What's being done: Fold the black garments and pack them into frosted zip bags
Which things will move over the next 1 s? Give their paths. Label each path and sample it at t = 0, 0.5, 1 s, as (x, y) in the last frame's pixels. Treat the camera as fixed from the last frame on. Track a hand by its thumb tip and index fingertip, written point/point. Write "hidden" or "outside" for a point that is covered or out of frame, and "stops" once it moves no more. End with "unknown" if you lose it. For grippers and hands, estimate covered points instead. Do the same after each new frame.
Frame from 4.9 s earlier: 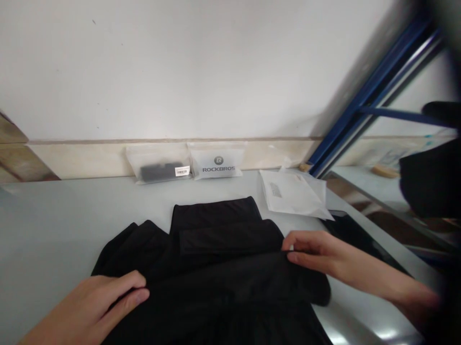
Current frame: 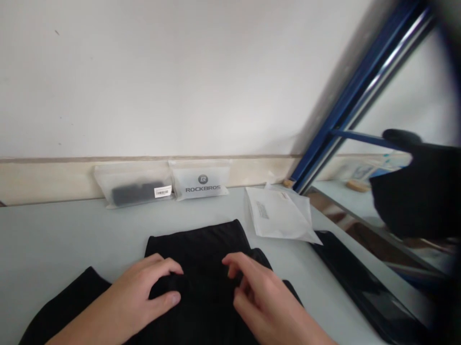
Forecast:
black garment: (205, 302) (214, 320) (180, 301)
left hand: (176, 289)/(187, 275) (129, 307)/(175, 306) (171, 242)/(182, 235)

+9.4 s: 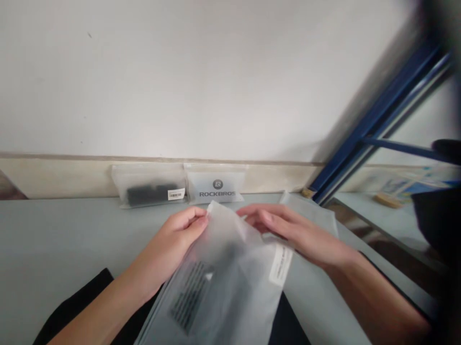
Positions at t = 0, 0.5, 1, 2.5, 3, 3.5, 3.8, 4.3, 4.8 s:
black garment: (227, 292) (213, 268) (144, 209) stops
black garment: (86, 299) (86, 299) (86, 299) (86, 299) outside (179, 334) (186, 326) (181, 324) (182, 332)
frosted zip bag with barcode label: (220, 283) (196, 262) (145, 198) stops
left hand: (214, 215)/(217, 220) (205, 191)/(201, 212) (102, 175)/(98, 188) outside unknown
right hand: (253, 211)/(234, 226) (211, 188)/(222, 209) (189, 173)/(189, 187) outside/(287, 338) (329, 339)/(314, 324) (278, 271)/(275, 251) (209, 288)/(199, 255) (227, 279)/(214, 248) (215, 276)/(199, 251)

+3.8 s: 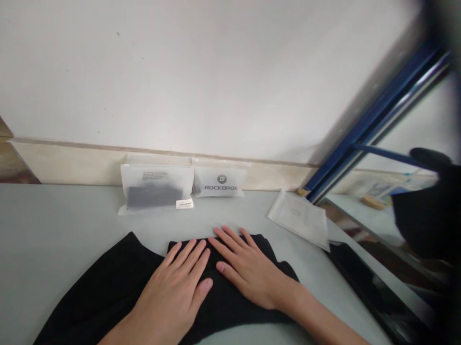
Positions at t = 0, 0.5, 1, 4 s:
black garment: (198, 292) (195, 294) (203, 294) (225, 279)
left hand: (213, 281)/(215, 252) (128, 243)/(125, 248) (72, 302)/(86, 293) (216, 315)/(222, 300)
right hand: (215, 266)/(206, 239) (231, 260)/(219, 234) (223, 253)/(209, 232) (273, 310)/(262, 294)

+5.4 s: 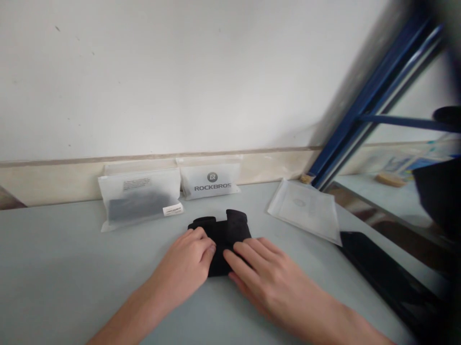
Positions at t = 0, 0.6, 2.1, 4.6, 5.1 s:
black garment: (222, 244) (212, 247) (207, 273) (222, 265) hidden
frosted ROCKBROS zip bag: (305, 210) (305, 210) (258, 277) (210, 257) (211, 289)
left hand: (214, 240)/(216, 256) (195, 240)/(208, 244) (194, 241)/(204, 235) (174, 226)/(176, 226) (194, 253)/(205, 246)
right hand: (238, 267)/(226, 254) (217, 239)/(212, 239) (232, 256)/(229, 237) (215, 253)/(210, 238) (239, 232)/(218, 254)

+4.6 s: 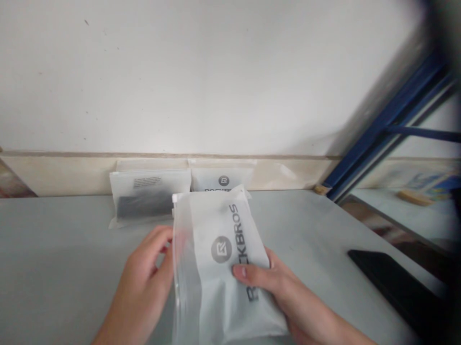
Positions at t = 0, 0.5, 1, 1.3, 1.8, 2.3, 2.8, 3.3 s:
black garment: (234, 278) hidden hidden hidden (242, 300) (224, 203) stops
frosted ROCKBROS zip bag: (223, 268) (223, 305) (223, 328) (227, 333) (238, 283) (225, 193) stops
left hand: (186, 231)/(186, 230) (207, 263)/(217, 255) (221, 274)/(224, 298) (225, 285)/(215, 308) (185, 248)/(170, 267) (196, 167)/(194, 174) (205, 263)/(210, 243) (196, 277)/(194, 240)
right hand: (232, 266)/(223, 247) (261, 245)/(232, 266) (223, 293)/(239, 303) (217, 311)/(248, 326) (270, 214)/(281, 233) (258, 174)/(255, 180) (225, 252)/(213, 236) (211, 267)/(201, 241)

